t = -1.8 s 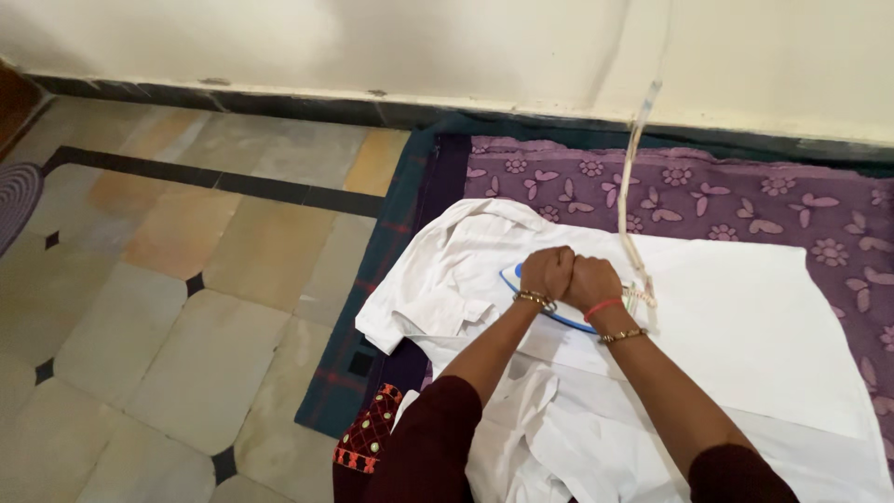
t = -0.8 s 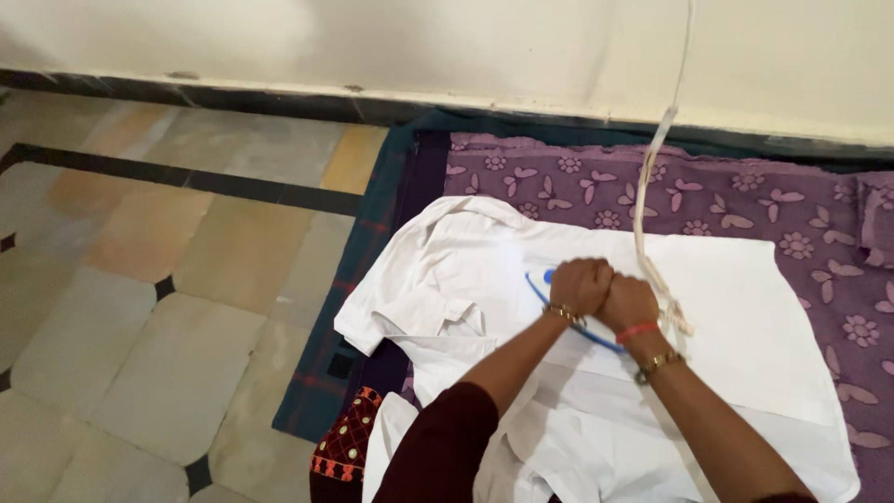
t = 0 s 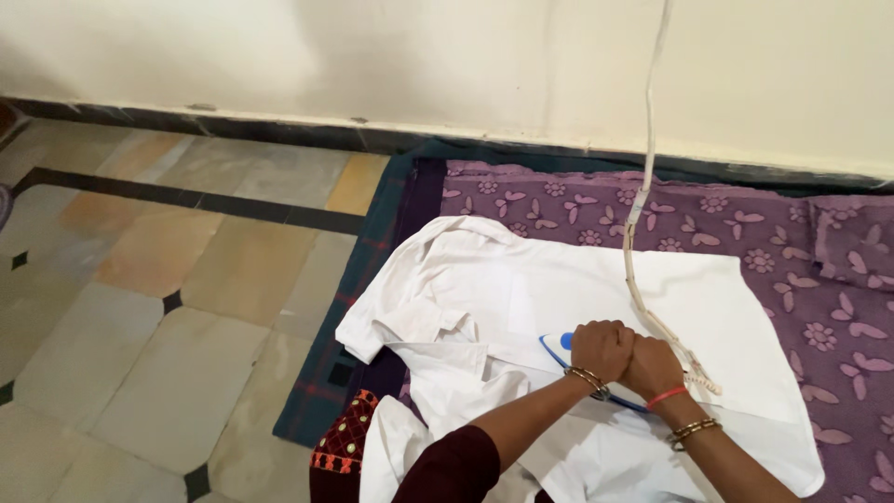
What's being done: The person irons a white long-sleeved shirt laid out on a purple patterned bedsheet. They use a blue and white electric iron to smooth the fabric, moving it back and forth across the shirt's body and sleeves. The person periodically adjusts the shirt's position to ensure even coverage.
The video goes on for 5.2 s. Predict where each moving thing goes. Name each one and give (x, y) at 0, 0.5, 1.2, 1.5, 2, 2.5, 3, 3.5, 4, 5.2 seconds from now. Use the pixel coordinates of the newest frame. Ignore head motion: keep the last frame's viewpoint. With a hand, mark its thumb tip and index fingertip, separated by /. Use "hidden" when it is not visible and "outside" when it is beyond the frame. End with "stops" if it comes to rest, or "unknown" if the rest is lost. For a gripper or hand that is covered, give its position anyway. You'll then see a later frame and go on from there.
blue and white electric iron: (615, 372) (603, 310) (638, 369) (625, 343) (591, 260) (577, 219) (552, 161) (570, 185) (563, 181) (563, 181)
left hand: (627, 328)/(620, 342) (621, 275)/(613, 282) (657, 328)/(651, 339) (644, 306)/(637, 314) (606, 221)/(601, 232) (585, 187)/(582, 195) (604, 161)/(594, 150) (620, 214)/(625, 206) (508, 492)/(480, 470) (431, 291)/(434, 289)
right hand: (607, 357)/(623, 347) (599, 289)/(614, 293) (633, 354)/(650, 353) (616, 328)/(634, 322) (587, 240)/(600, 239) (567, 204)/(580, 205) (563, 176)/(575, 171) (585, 204)/(597, 187) (640, 387)/(641, 371) (757, 333)/(791, 313)

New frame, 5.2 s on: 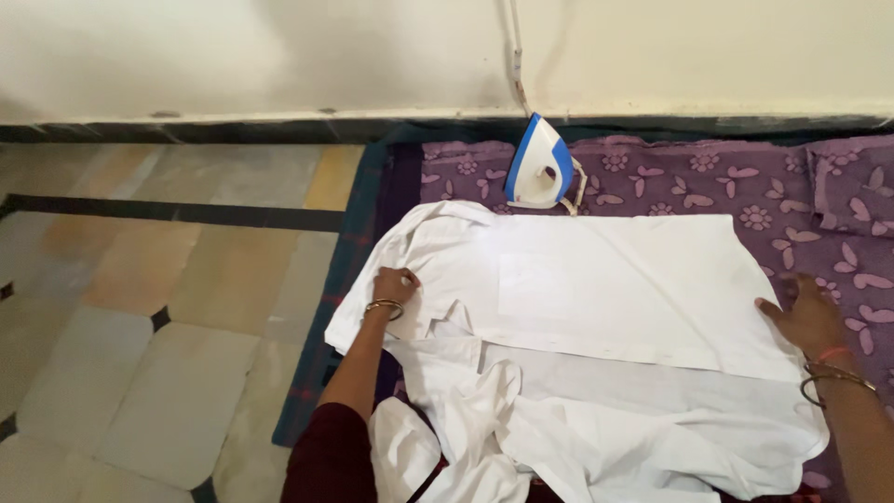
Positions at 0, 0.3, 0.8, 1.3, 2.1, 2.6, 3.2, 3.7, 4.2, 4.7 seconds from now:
white long-sleeved shirt: (580, 342) (585, 347) (582, 326) (584, 302) (572, 304) (557, 305) (559, 283) (562, 273) (572, 269) (567, 291)
left hand: (416, 284)/(419, 282) (402, 295)/(418, 291) (397, 216)/(411, 206) (421, 204)/(431, 196) (479, 397)/(458, 338) (426, 374)/(439, 331) (439, 307)/(440, 276) (395, 216)/(383, 197) (427, 371)/(473, 315) (402, 396)/(412, 357)
right hand: (752, 300)/(788, 275) (745, 304)/(759, 250) (761, 237)/(754, 226) (738, 168)/(752, 161) (675, 502)/(645, 441) (662, 486)/(631, 448) (776, 276)/(766, 285) (728, 358)/(745, 309) (839, 314)/(825, 313) (766, 410)/(755, 400)

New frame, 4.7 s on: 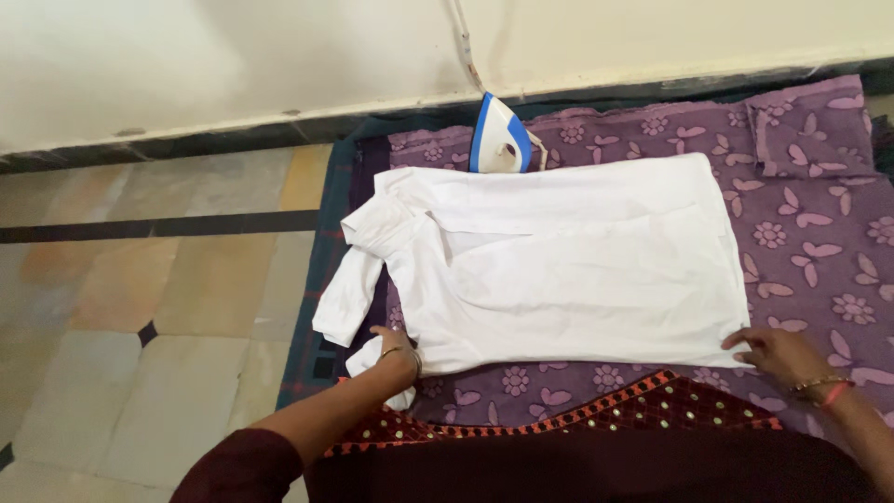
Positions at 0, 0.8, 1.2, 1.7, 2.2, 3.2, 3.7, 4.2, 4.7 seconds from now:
white long-sleeved shirt: (545, 270) (541, 263) (543, 263) (549, 264) (545, 259) (540, 250) (541, 262) stops
left hand: (396, 387)/(402, 349) (519, 256)/(504, 233) (486, 258)/(479, 241) (449, 265)/(430, 245) (425, 226)/(424, 214) (488, 289)/(495, 286) (509, 361)/(517, 353) (514, 349)/(532, 330) (531, 262)/(532, 234)
right hand: (737, 358)/(727, 351) (741, 378)/(735, 370) (730, 246)/(734, 246) (701, 218)/(713, 219) (762, 215)/(775, 211) (695, 307)/(694, 306) (777, 388)/(735, 370) (743, 321)/(761, 334) (596, 273)/(611, 242)

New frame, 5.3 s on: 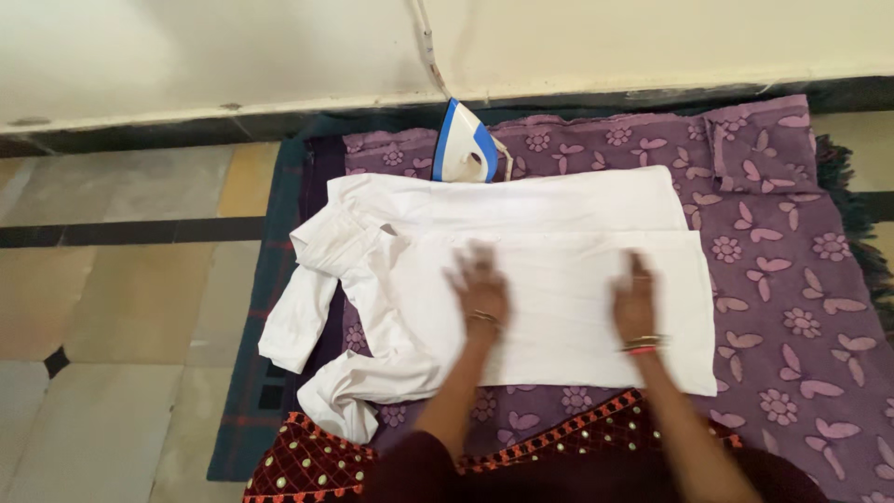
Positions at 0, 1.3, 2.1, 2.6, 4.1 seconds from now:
blue and white electric iron: (464, 148) (464, 148) (549, 268) (552, 326) (553, 343)
left hand: (499, 272)/(487, 241) (405, 272)/(386, 246) (424, 271)/(403, 255) (558, 318)/(554, 291) (553, 335)/(557, 310)
right hand: (614, 281)/(628, 256) (505, 173)/(523, 143) (570, 246)/(554, 228) (570, 306)/(563, 283) (582, 329)/(562, 306)

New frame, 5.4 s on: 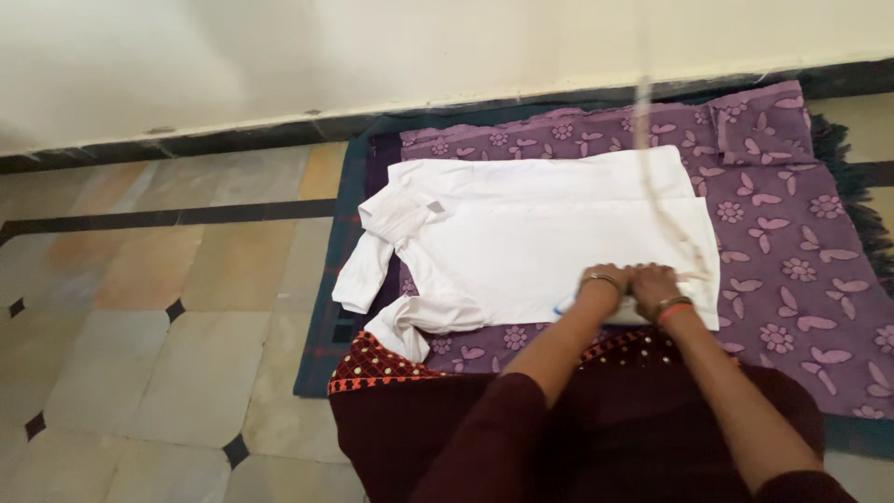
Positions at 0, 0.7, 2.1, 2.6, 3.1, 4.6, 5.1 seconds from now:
blue and white electric iron: (619, 303) (587, 301) (592, 278) (639, 263) (490, 252) (599, 240) (510, 241)
left hand: (615, 295)/(621, 284) (585, 294)/(584, 285) (588, 265)/(588, 260) (634, 251)/(629, 236) (471, 242)/(473, 233) (585, 229)/(589, 219) (493, 233)/(495, 220)
right hand: (647, 300)/(632, 283) (603, 296)/(597, 282) (600, 259)/(598, 249) (648, 243)/(650, 237) (490, 245)/(482, 223) (603, 233)/(599, 216) (508, 233)/(507, 215)

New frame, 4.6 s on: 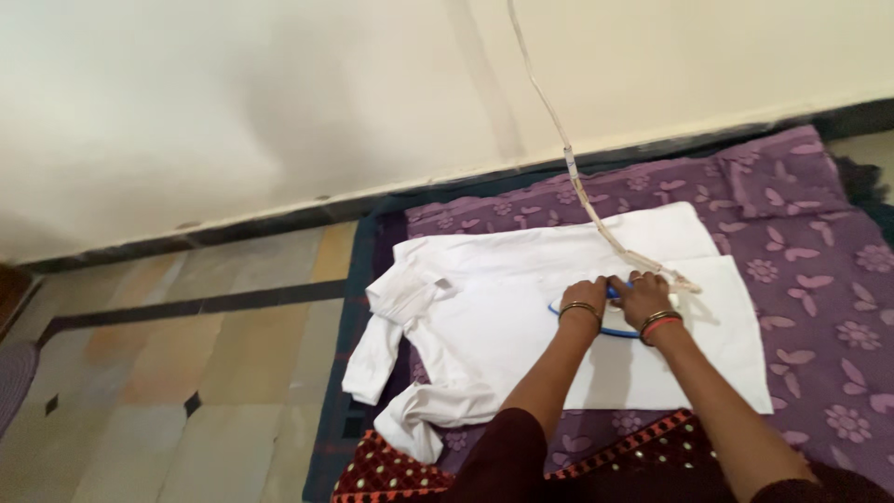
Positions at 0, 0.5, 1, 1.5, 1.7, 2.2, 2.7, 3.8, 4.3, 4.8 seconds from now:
blue and white electric iron: (612, 309) (517, 312) (578, 331) (706, 365) (675, 360) (502, 351) (475, 336) (652, 376) (537, 376) (688, 377)
left hand: (596, 298)/(599, 286) (498, 305)/(499, 291) (563, 320)/(564, 315) (701, 347)/(694, 341) (665, 354)/(661, 342) (493, 342)/(493, 331) (463, 337)/(461, 327) (657, 368)/(650, 355) (528, 380)/(528, 362) (685, 356)/(678, 355)
right hand: (615, 301)/(610, 282) (513, 304)/(511, 284) (577, 323)/(574, 300) (712, 351)/(705, 325) (682, 349)/(672, 323) (503, 338)/(500, 321) (481, 333)/(481, 319) (671, 362)/(672, 350) (556, 367)/(551, 353) (723, 364)/(694, 346)

